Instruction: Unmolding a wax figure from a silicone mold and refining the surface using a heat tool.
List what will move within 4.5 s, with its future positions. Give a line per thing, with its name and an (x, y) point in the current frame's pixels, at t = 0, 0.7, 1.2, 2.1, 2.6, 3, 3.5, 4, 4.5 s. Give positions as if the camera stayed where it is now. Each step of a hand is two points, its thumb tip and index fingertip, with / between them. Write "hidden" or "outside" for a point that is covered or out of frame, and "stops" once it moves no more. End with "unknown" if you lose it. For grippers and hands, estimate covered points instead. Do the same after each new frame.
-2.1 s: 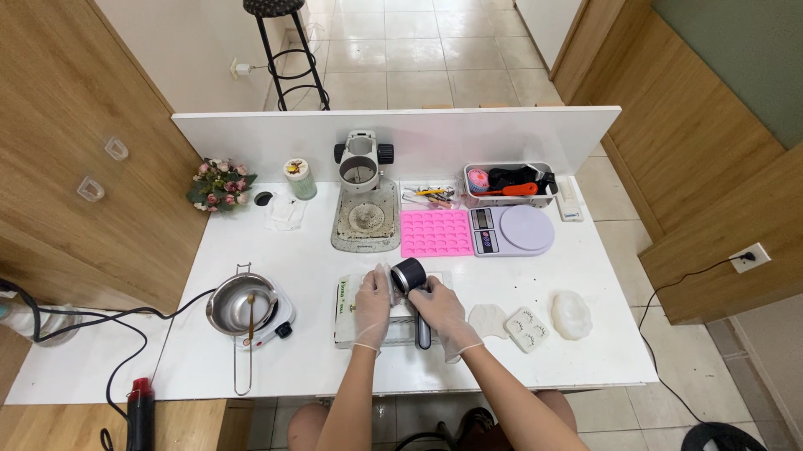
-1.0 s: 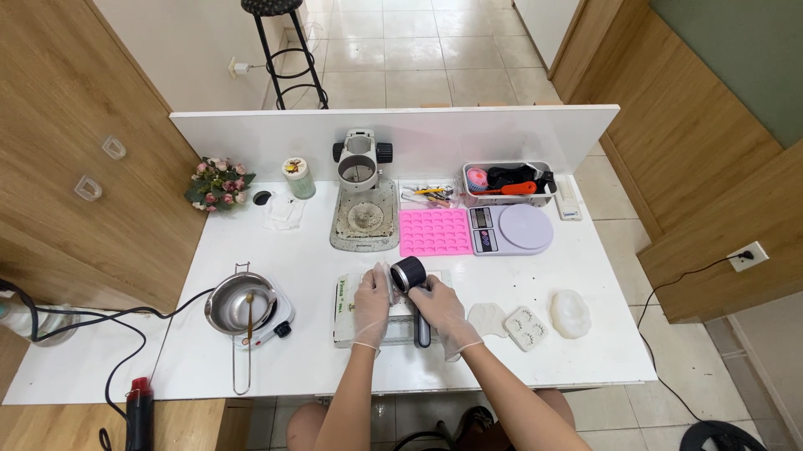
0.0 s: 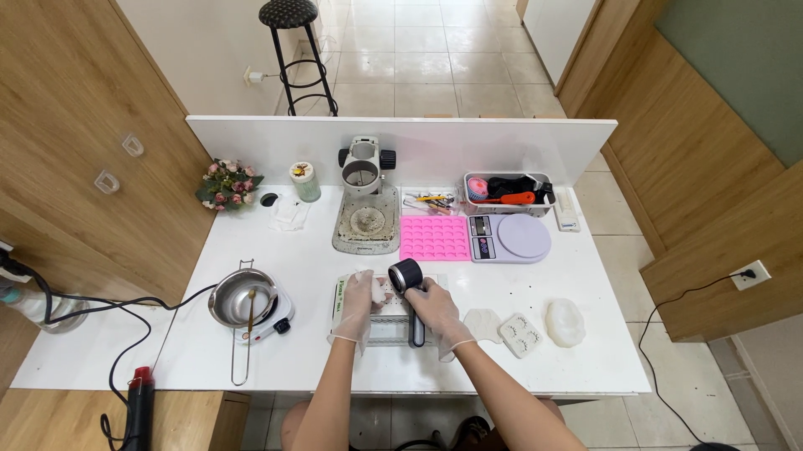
left hand: (370, 271)/(372, 273) (368, 273)/(370, 269) (376, 265)/(372, 273) (372, 265)/(377, 268) (371, 266)/(378, 274) (371, 266)/(383, 276) (391, 266)/(368, 275) (373, 262)/(382, 277) (367, 268)/(386, 277)

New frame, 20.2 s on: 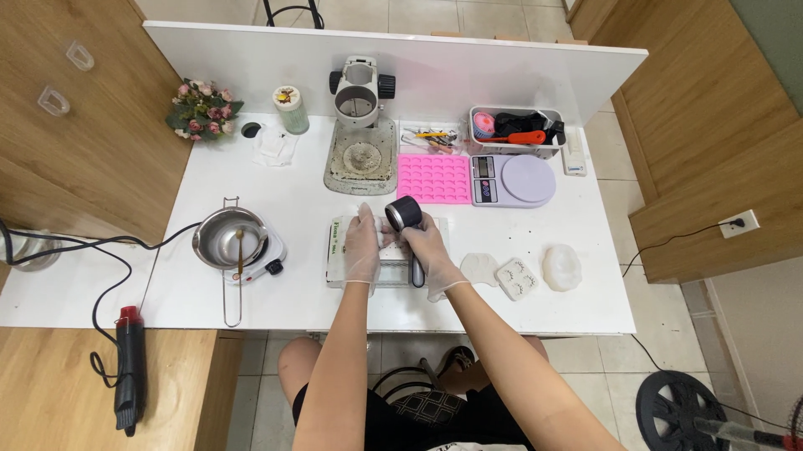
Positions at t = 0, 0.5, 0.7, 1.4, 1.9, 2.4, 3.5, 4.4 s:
right hand: (405, 232)/(408, 218) (407, 234)/(405, 210) (408, 233)/(412, 211) stops

